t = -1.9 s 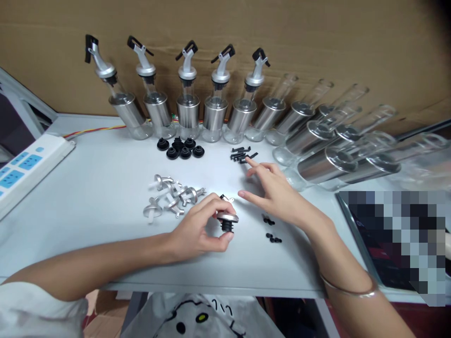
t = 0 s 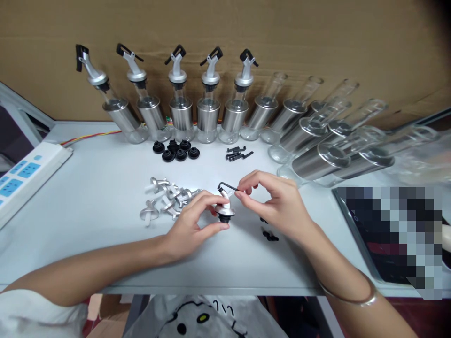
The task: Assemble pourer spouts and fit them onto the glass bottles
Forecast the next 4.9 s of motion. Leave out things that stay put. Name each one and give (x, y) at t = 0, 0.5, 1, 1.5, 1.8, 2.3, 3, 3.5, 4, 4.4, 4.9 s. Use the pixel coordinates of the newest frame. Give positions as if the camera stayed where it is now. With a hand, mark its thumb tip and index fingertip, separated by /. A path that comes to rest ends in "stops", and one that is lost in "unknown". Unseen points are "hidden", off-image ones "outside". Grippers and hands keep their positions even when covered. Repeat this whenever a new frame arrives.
black plastic spout lever: (228, 186) (228, 185) (228, 189) (225, 192) (223, 192) (217, 200) (227, 184) (225, 187) (227, 189) (224, 191) (221, 189)
left hand: (225, 223)/(230, 205) (224, 220)/(232, 208) (225, 225)/(231, 207) (226, 228)/(232, 210) (226, 232)/(231, 211) (225, 234)/(226, 215) (222, 222)/(231, 208) (224, 224)/(234, 208) (222, 224)/(232, 205) (220, 229)/(226, 207) (219, 224)/(222, 203)
right hand: (238, 192)/(242, 198) (238, 194)/(242, 201) (236, 197)/(240, 201) (230, 201)/(226, 197) (229, 212)/(225, 201) (224, 226)/(220, 208) (232, 195)/(224, 183) (234, 193)/(216, 182) (232, 199)/(220, 186) (228, 213)/(217, 186) (222, 224)/(214, 183)

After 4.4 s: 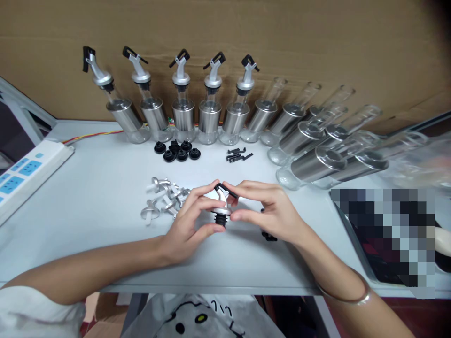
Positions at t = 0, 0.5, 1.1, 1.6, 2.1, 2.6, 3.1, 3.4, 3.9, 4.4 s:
silver pourer spout with black ribbed stopper: (221, 208) (220, 206) (221, 209) (222, 210) (222, 209) (219, 208) (220, 208) (221, 207) (230, 215) (224, 203)
black plastic spout lever: (226, 190) (224, 188) (222, 190) (224, 189) (224, 188) (221, 189) (218, 190) (223, 190) (237, 198) (226, 186)
left hand: (221, 228)/(227, 206) (220, 223)/(223, 202) (223, 226)/(225, 207) (224, 227)/(228, 206) (223, 227)/(227, 206) (222, 225)/(224, 206) (223, 226)/(225, 207) (225, 225)/(225, 207) (228, 233)/(234, 214) (224, 222)/(225, 200)
right hand: (229, 213)/(219, 186) (223, 223)/(215, 183) (225, 221)/(218, 189) (232, 198)/(217, 189) (230, 203)/(217, 188) (224, 212)/(213, 189) (226, 211)/(213, 191) (227, 216)/(229, 200) (234, 188)/(234, 211) (229, 196)/(236, 215)

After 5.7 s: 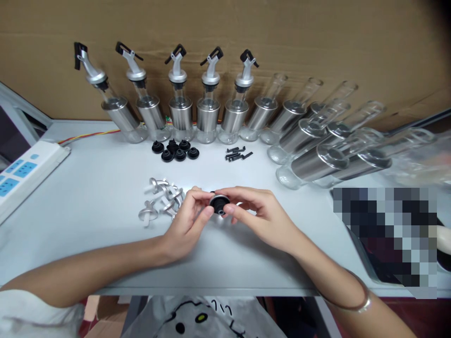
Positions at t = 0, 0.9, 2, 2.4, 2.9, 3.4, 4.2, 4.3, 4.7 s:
silver pourer spout with black ribbed stopper: (219, 202) (219, 203) (221, 205) (220, 205) (223, 201) (221, 201) (240, 194) (248, 190) (340, 177)
black plastic spout lever: hidden hidden (222, 188) (218, 184) (223, 183) (220, 184) (237, 171) (246, 167) (375, 160)
glass bottle with steel sleeve: (261, 113) (261, 113) (261, 113) (261, 113) (261, 113) (261, 113) (261, 113) (261, 113) (270, 102)
left hand: (212, 207)/(215, 202) (214, 212)/(214, 198) (218, 221)/(217, 206) (215, 220)/(223, 201) (215, 215)/(218, 199) (214, 212)/(219, 198) (210, 205)/(215, 197) (215, 192)/(220, 179) (287, 99)/(300, 53)
right hand: (222, 207)/(214, 198) (223, 215)/(214, 199) (218, 222)/(227, 214) (221, 222)/(225, 206) (224, 218)/(226, 204) (222, 217)/(217, 201) (240, 207)/(226, 196) (247, 203)/(237, 191) (301, 191)/(361, 172)

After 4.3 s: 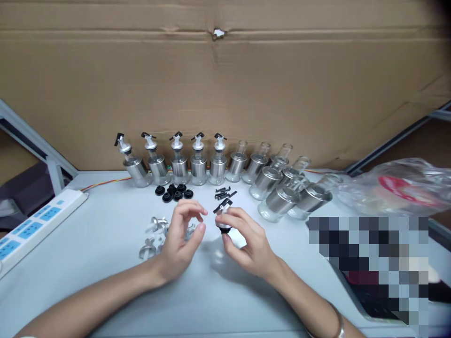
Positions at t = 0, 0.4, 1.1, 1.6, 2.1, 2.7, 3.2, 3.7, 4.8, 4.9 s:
silver pourer spout with black ribbed stopper: (224, 222) (271, 209) (272, 236) (272, 229) (253, 224) (233, 225) (229, 226) (228, 225) (225, 232) (225, 231)
black plastic spout lever: (222, 205) (283, 199) (292, 224) (292, 215) (276, 212) (248, 210) (238, 208) (235, 204) (228, 211) (228, 210)
glass bottle with steel sleeve: (236, 164) (240, 159) (248, 147) (233, 223) (221, 253) (214, 259) (219, 249) (217, 268) (223, 286) (222, 288)
left hand: (201, 224)/(203, 213) (247, 159)/(248, 136) (260, 135)/(261, 120) (248, 199)/(226, 166) (241, 256)/(230, 220) (239, 251)/(232, 227) (237, 254)/(236, 223) (232, 249)/(241, 240) (231, 251)/(252, 246) (231, 250)/(252, 244)
right hand: (226, 233)/(215, 222) (258, 221)/(271, 206) (263, 240)/(266, 240) (259, 239)/(277, 229) (247, 256)/(268, 219) (234, 252)/(239, 217) (237, 248)/(225, 225) (233, 247)/(225, 220) (233, 257)/(222, 231) (232, 257)/(220, 231)

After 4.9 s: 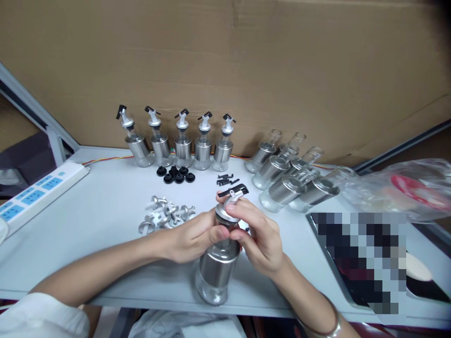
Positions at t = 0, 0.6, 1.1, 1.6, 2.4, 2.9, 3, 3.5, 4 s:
silver pourer spout with black ribbed stopper: (228, 210) (227, 211) (230, 221) (228, 219) (225, 213) (221, 209) (221, 209) (221, 197) (268, 123)
black plastic spout lever: (233, 190) (229, 192) (233, 200) (232, 199) (230, 192) (223, 187) (223, 187) (226, 179) (276, 107)
glass bottle with steel sleeve: (218, 264) (217, 270) (215, 272) (208, 268) (207, 277) (205, 271) (202, 265) (200, 236) (243, 155)
left hand: (233, 228)/(253, 227) (237, 224)/(253, 229) (239, 236)/(255, 253) (226, 202)/(240, 238) (221, 199)/(231, 221) (215, 194)/(227, 207) (214, 194)/(224, 205) (216, 192)/(217, 182) (208, 301)/(225, 251)
right hand: (233, 236)/(223, 209) (233, 229)/(221, 213) (234, 243)/(221, 224) (221, 246)/(220, 223) (218, 236)/(226, 203) (215, 232)/(229, 192) (210, 229)/(219, 201) (216, 204)/(219, 198) (256, 130)/(264, 122)

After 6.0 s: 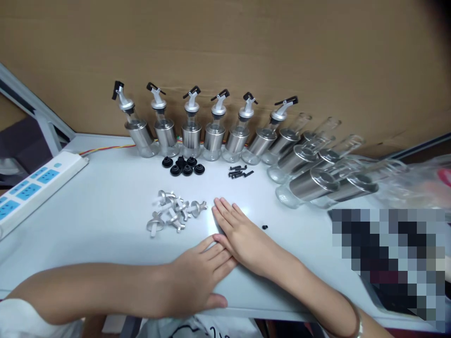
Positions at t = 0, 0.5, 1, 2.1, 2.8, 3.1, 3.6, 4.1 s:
bare silver pourer spout: (197, 207) (198, 208) (199, 209) (228, 213) (231, 225) (231, 228) stops
left hand: (232, 304)/(237, 260) (195, 210)/(206, 215) (197, 209)/(203, 212) (223, 225)/(223, 208) (236, 242)/(244, 223) (237, 242)/(243, 226) (237, 241)/(243, 229) (237, 242)/(245, 229)
right hand: (215, 234)/(207, 210) (219, 233)/(211, 209) (219, 234)/(212, 208) (237, 203)/(232, 210) (236, 206)/(231, 215) (235, 208)/(231, 217) (236, 209)/(234, 216) (268, 219)/(263, 225)

